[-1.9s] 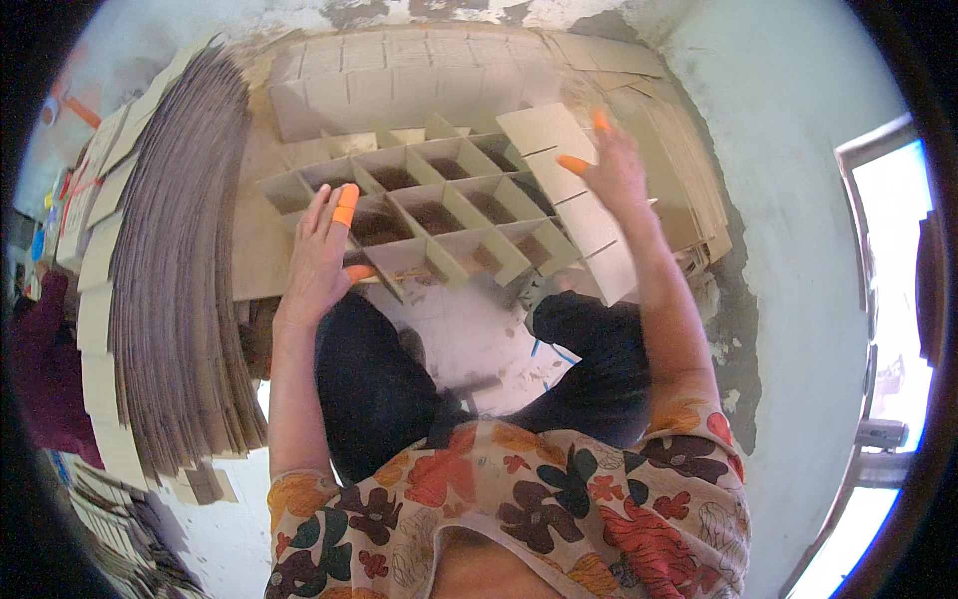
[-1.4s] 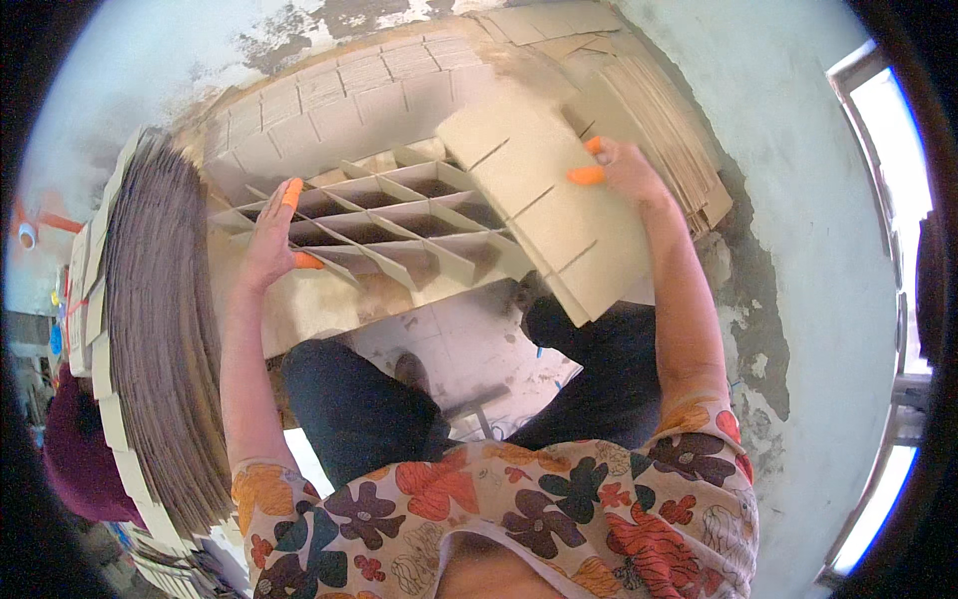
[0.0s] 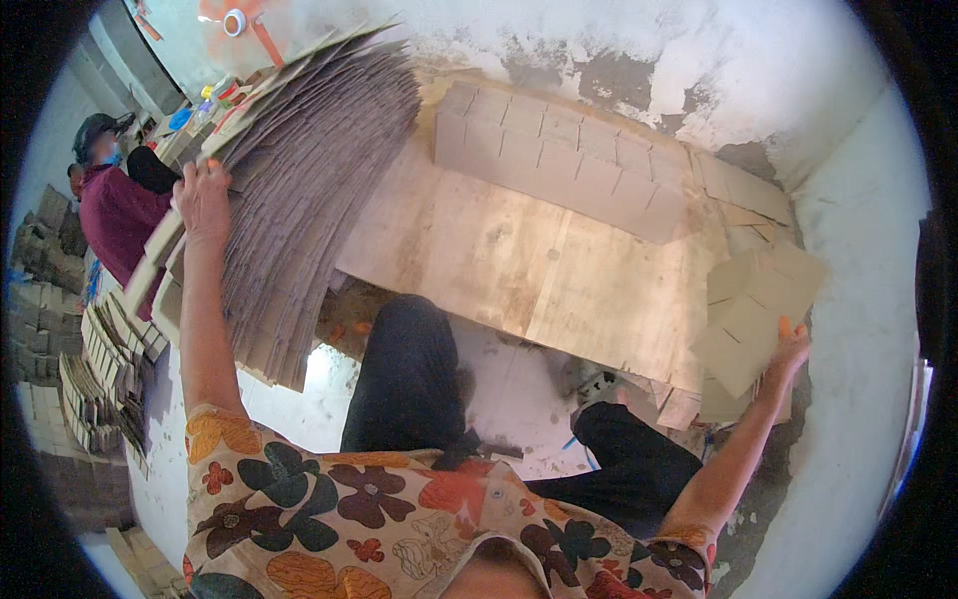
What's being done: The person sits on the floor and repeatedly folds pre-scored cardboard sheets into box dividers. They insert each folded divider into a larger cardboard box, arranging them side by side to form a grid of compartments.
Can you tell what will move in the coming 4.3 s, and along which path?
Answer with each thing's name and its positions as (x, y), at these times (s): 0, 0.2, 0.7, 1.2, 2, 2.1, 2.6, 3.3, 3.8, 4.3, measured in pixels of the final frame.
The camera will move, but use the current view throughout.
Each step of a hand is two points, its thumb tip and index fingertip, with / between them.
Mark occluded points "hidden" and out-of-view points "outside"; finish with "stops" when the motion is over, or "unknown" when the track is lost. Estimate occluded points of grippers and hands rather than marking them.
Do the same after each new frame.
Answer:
assembled cardboard divider grid: (232, 127) (289, 90) stops
short slotted cardboard sheet: (756, 314) (733, 320) (589, 244) (717, 211) (697, 205) (691, 203) (696, 205) (689, 201) (696, 209) (698, 218)
long slotted cardboard strip: hidden hidden hidden (577, 175) (589, 215) (589, 219) (622, 251) (610, 259) (607, 271) (606, 282)
long slotted cardboard strip: hidden hidden hidden hidden (581, 173) (581, 173) (575, 173) (569, 186) (569, 193) (573, 197)
left hand: (225, 174)/(210, 171) (287, 176)/(253, 178) (562, 223)/(560, 211) (635, 197)/(636, 166) (644, 233)/(645, 229) (652, 240)/(653, 235) (640, 203)/(643, 168) (634, 192)/(637, 190) (640, 207)/(640, 201) (641, 209)/(648, 209)
right hand: (786, 318)/(786, 334) (772, 313)/(768, 314) (607, 303)/(633, 263) (709, 254)/(747, 228) (689, 254)/(719, 219) (683, 261)/(707, 226) (680, 287)/(708, 243) (672, 282)/(705, 239) (677, 296)/(702, 255) (677, 305)/(705, 263)

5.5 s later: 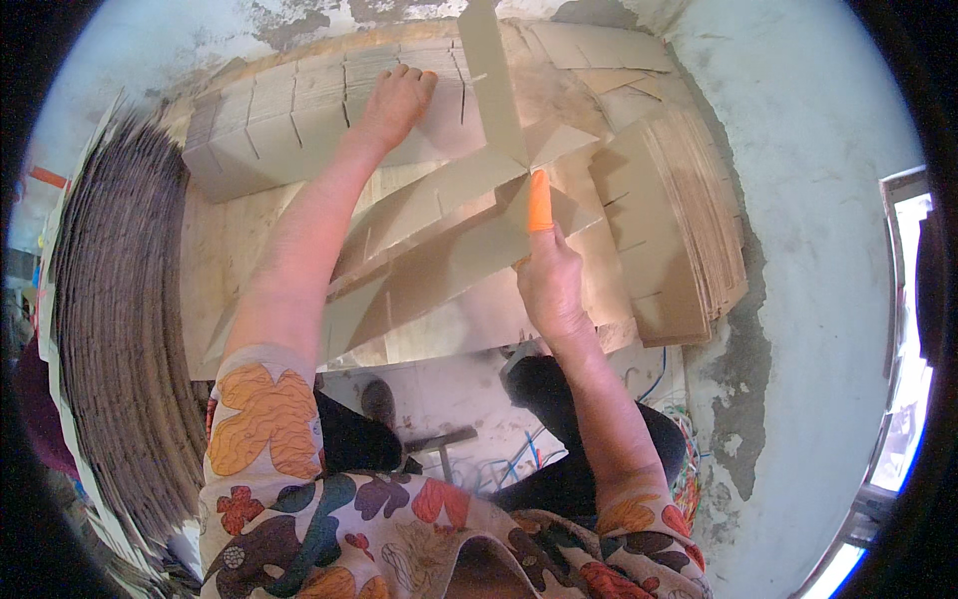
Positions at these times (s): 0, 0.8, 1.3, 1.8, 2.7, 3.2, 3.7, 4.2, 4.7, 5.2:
short slotted cardboard sheet: (501, 127) (503, 142) (522, 212) (539, 287) stops
long slotted cardboard strip: (419, 277) (415, 303) (421, 344) (423, 353) (401, 348) (380, 353) (372, 354) (369, 349) (369, 349) (383, 346)
long slotted cardboard strip: (404, 213) (395, 231) (408, 280) (351, 255) stops
long slotted cardboard strip: (329, 127) (334, 150) (354, 197) (345, 248) (345, 248) (345, 248) (345, 248) (330, 233) (331, 223) (333, 207)
short slotted cardboard sheet: (647, 232) (647, 232) (647, 232) (653, 231) (722, 207) (502, 242) (503, 256) (493, 257) (459, 261) (468, 271)
left hand: (414, 103)/(423, 85) (430, 103)/(425, 98) (451, 156)/(438, 145) (391, 228)/(374, 191) (420, 349)/(406, 316) (430, 350)/(423, 337) (433, 339)/(421, 324) (373, 214)/(375, 208) (375, 206)/(382, 195) (453, 330)/(446, 313)
right hand: (531, 255)/(535, 189) (537, 267)/(545, 199) (555, 306)/(545, 264) (644, 265)/(677, 228) (748, 244)/(754, 231) (573, 290)/(584, 252) (561, 300)/(570, 281) (546, 306)/(547, 256) (505, 312)/(500, 274) (535, 342)/(526, 297)

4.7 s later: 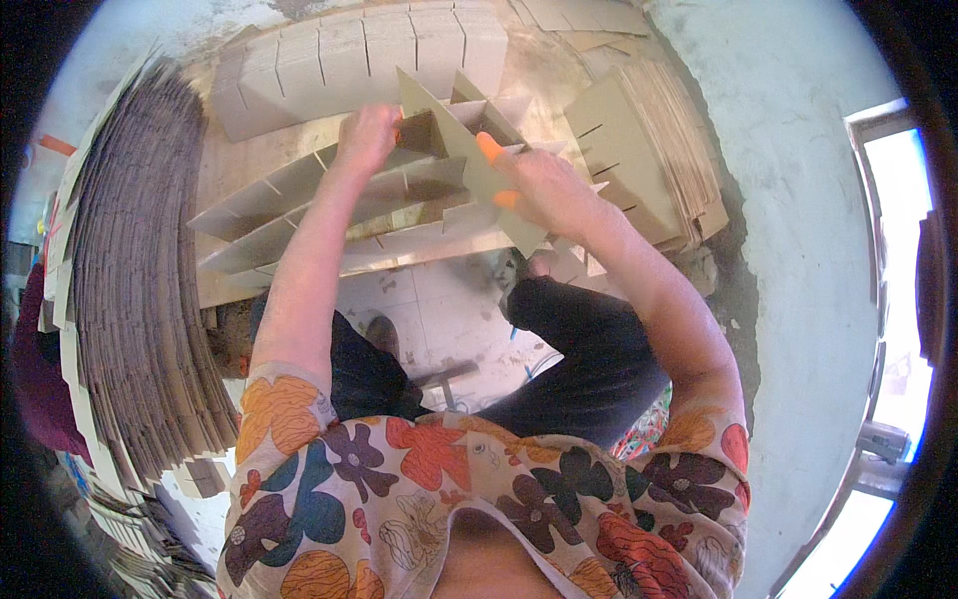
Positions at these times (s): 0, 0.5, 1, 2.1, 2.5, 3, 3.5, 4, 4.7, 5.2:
long slotted cardboard strip: (382, 250) (395, 247) (408, 239) (387, 250) (375, 252) (359, 256) stops
short slotted cardboard sheet: (467, 157) (472, 164) (471, 180) stops
bunch of slotted cardboard sheets: (617, 153) (617, 153) (630, 161) (658, 122) (543, 167) (472, 209) stops
short slotted cardboard sheet: hidden hidden hidden hidden (572, 150) (523, 126) (435, 160) (434, 159) (419, 192) (439, 209)
short slotted cardboard sheet: hidden hidden hidden hidden hidden hidden hidden hidden (504, 185) (546, 176)
left hand: (389, 130)/(396, 122) (460, 224)/(454, 209) (453, 230)/(433, 208) (417, 236)/(399, 218) (403, 242)/(383, 218) (406, 242)/(390, 218) (410, 235)/(403, 224) (410, 234)/(403, 223) (415, 237)/(405, 218) (442, 245)/(428, 174)
right hand: (507, 197)/(501, 165) (534, 223)/(524, 185) (646, 179)/(665, 159) (681, 165)/(702, 144) (619, 153)/(616, 147) (583, 135)/(592, 100) (472, 163)/(465, 126) (468, 158)/(454, 115) (506, 165)/(527, 114) (584, 167)/(597, 164)

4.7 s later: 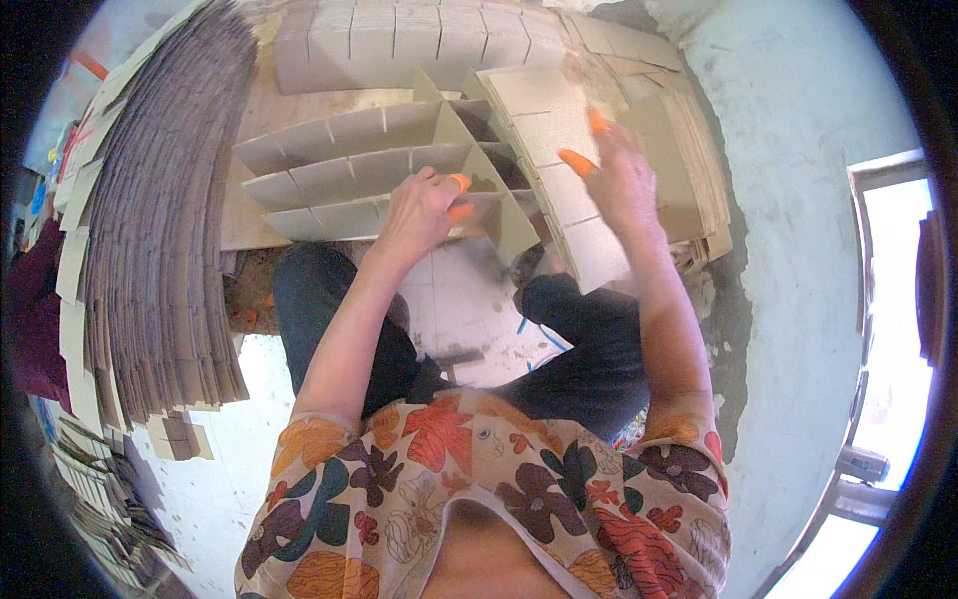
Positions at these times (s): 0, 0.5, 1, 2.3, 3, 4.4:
short slotted cardboard sheet: (479, 168) (493, 187) hidden hidden (426, 129) (426, 129)
short slotted cardboard sheet: (560, 174) (587, 177) (523, 142) (433, 150) (427, 165) (395, 139)
short slotted cardboard sheet: hidden hidden hidden (568, 165) (568, 165) (594, 179)
left hand: (467, 208)/(462, 188) (490, 220)/(489, 153) (415, 204)/(401, 178) (415, 207)/(408, 197) (413, 207)/(410, 199) (410, 207)/(401, 159)
right hand: (565, 156)/(589, 117) (623, 174)/(632, 174) (555, 124)/(573, 77) (438, 137)/(442, 112) (466, 192)/(448, 151) (637, 159)/(634, 163)

